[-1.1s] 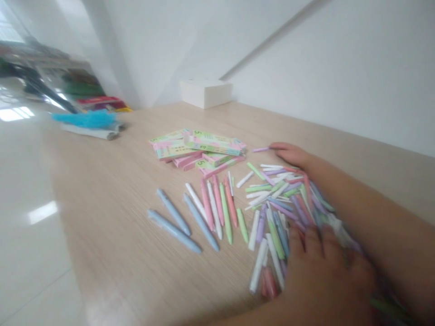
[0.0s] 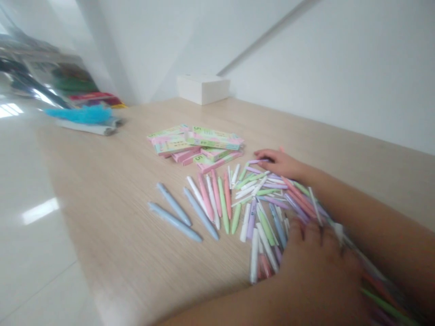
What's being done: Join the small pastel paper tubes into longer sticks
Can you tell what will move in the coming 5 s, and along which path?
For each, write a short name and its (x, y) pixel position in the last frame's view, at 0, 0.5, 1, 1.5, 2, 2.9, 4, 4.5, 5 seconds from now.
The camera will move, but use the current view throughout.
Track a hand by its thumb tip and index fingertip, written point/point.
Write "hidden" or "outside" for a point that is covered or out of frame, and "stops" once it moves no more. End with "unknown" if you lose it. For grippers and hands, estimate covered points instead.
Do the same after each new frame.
pile of pastel tubes: (282, 208) (313, 237) (342, 264) (340, 266) (351, 278) (339, 265) (348, 285) (347, 281) (347, 281)
left hand: (383, 300)/(349, 250) outside/(376, 285) outside outside outside outside outside outside outside
right hand: (258, 164)/(256, 162) (295, 192)/(289, 188) outside/(430, 252) outside unknown

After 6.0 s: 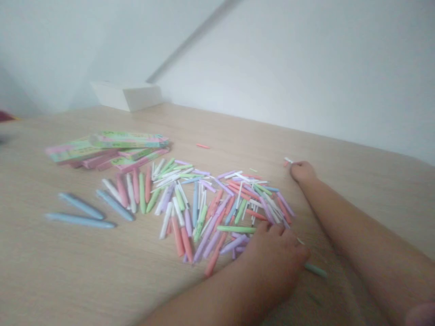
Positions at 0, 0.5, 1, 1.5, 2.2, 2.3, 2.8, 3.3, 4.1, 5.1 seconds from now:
thin white stick: (289, 160) (266, 162) (255, 164) (249, 165) (255, 171) stops
green tube: (315, 270) (315, 270) (315, 270) (288, 260) (287, 248) (286, 246) (286, 239) (286, 239) (286, 239) hidden
left hand: (300, 261)/(301, 256) (301, 259)/(301, 255) (300, 259)/(300, 256) outside (318, 287)/(325, 257) (318, 287)/(324, 249) (298, 299)/(302, 285) (288, 271)/(284, 272) (284, 259)/(282, 259) (321, 266)/(318, 261)
right hand: (289, 165)/(294, 165) (273, 163)/(271, 163) (263, 167)/(257, 164) (254, 172)/(254, 171) (284, 164)/(283, 168) (302, 184)/(303, 188) (347, 234)/(346, 231) unknown

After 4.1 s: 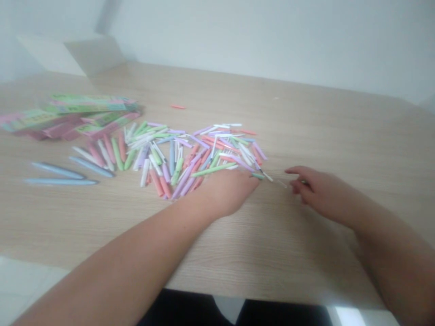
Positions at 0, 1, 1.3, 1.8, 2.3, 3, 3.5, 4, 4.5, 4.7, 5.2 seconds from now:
small green tip piece: hidden hidden hidden (268, 176) (273, 182) (275, 185) (276, 192) (277, 191) (275, 190) (272, 188) (271, 193)
left hand: (250, 188)/(251, 190) (274, 183)/(274, 183) (268, 179)/(268, 178) (261, 177)/(265, 178) (267, 185)/(270, 185) (268, 186)/(271, 186) (270, 191)/(276, 192) (270, 191)/(275, 191) (270, 193)/(282, 188) (267, 190)/(277, 189) (270, 196)/(276, 193)
right hand: (294, 181)/(284, 174) (273, 182)/(265, 185) (274, 183)/(263, 184) (280, 182)/(267, 176) (276, 183)/(279, 173) (277, 185)/(281, 190) (273, 193)/(276, 195) (283, 192)/(278, 192) (279, 190)/(276, 184) (283, 181)/(278, 175) (268, 158)/(265, 157)

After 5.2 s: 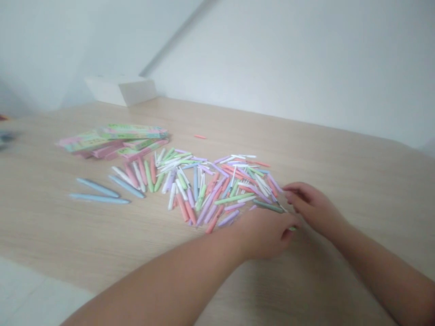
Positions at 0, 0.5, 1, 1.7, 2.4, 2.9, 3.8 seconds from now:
left hand: (292, 231)/(296, 228) (292, 231)/(295, 231) (291, 236)/(298, 233) (291, 239)/(300, 236) (292, 238)/(301, 236) (294, 235)/(300, 236) (281, 227)/(279, 233)
right hand: (285, 193)/(282, 190) (252, 172)/(250, 172) (241, 176)/(244, 178) unknown

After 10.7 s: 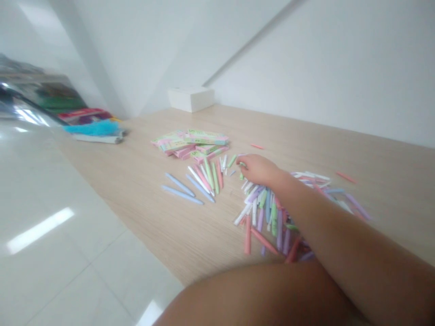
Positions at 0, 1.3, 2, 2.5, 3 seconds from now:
light green tube: hidden hidden outside (381, 252) (388, 247)
right hand: (242, 167)/(237, 165) (272, 142)/(272, 165) outside/(421, 277) (401, 264)/(401, 262) (407, 261)/(411, 264)

